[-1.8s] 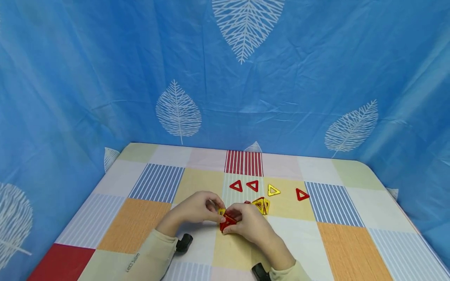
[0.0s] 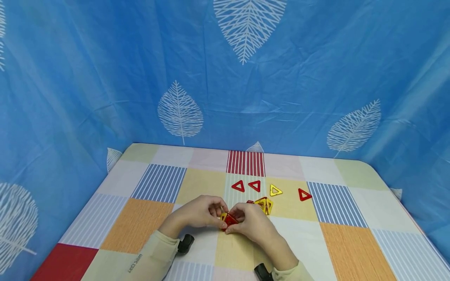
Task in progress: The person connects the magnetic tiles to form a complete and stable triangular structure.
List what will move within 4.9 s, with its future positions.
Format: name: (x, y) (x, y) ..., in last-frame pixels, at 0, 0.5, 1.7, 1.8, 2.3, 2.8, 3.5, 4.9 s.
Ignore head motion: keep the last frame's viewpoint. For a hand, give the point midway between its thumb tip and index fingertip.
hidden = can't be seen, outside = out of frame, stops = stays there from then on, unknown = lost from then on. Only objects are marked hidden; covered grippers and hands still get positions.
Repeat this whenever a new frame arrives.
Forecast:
red triangular magnetic tile: (238, 186) (238, 186) (238, 186) (238, 186) (238, 186) (238, 186) (238, 186) (216, 206)
left hand: (227, 221) (229, 215) (233, 213) (234, 215) (230, 210) (235, 191) (243, 186) (220, 210)
right hand: (227, 226) (229, 221) (248, 210) stops

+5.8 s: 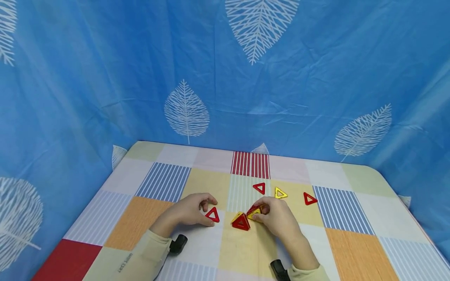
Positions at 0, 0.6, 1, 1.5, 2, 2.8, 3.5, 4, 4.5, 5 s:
red triangular magnetic tile: (309, 199) (309, 199) (309, 199) (309, 199) (309, 199) (310, 200) (308, 194) (293, 192) (277, 193) (262, 196)
right hand: (254, 214) (257, 208) (286, 194) (312, 193) (314, 198) (311, 200) (309, 198) (293, 195) (276, 194) (261, 199)

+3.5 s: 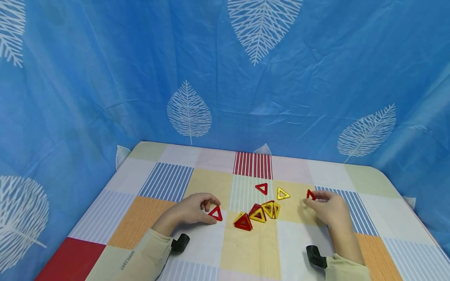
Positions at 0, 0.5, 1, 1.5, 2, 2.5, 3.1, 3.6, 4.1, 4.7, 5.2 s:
red triangular magnetic tile: (216, 213) (216, 215) (217, 215) (217, 216) (218, 217) (218, 217) (218, 218) (219, 220) (220, 222) stops
red triangular magnetic tile: (311, 195) (295, 192) (279, 193) (264, 197) (253, 201) (243, 207) (229, 216) (227, 220) (226, 223) stops
left hand: (219, 215) (219, 216) (220, 217) (220, 217) (221, 219) (221, 219) (220, 219) (221, 222) (223, 224) (221, 226) (221, 211)
right hand: (311, 199) (295, 195) (278, 195) (263, 200) (253, 204) (243, 210) (228, 220) (225, 225) (225, 227) stops

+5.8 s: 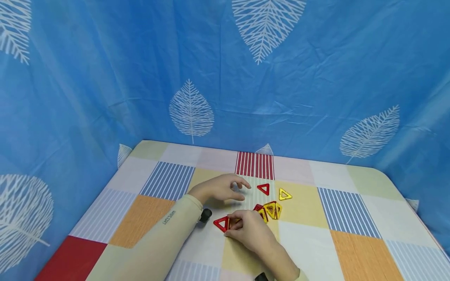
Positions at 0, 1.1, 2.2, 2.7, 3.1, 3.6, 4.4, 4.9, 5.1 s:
red triangular magnetic tile: (264, 189) (264, 189) (252, 184) (240, 188) (229, 204) (222, 215) stops
left hand: (250, 195) (266, 191) (257, 189) (244, 193) (232, 207) (224, 218) (224, 220) stops

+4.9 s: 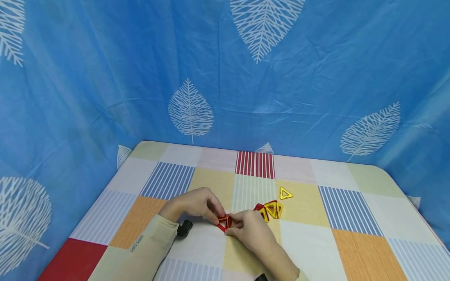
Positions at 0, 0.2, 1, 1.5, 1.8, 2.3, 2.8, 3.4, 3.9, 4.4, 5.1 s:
right hand: (226, 228) (226, 227) (227, 227) (230, 227) (229, 229) (231, 229) (233, 227) (248, 209) (284, 189) (290, 192) (284, 193)

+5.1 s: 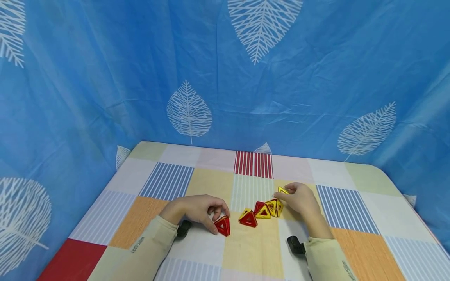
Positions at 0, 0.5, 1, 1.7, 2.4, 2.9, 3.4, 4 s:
yellow triangular magnetic tile: (283, 192) (286, 192) (284, 190) (253, 206) (234, 221) (230, 222) stops
right hand: (282, 193) (286, 194) (284, 191) (253, 207) (234, 226) (229, 228) stops

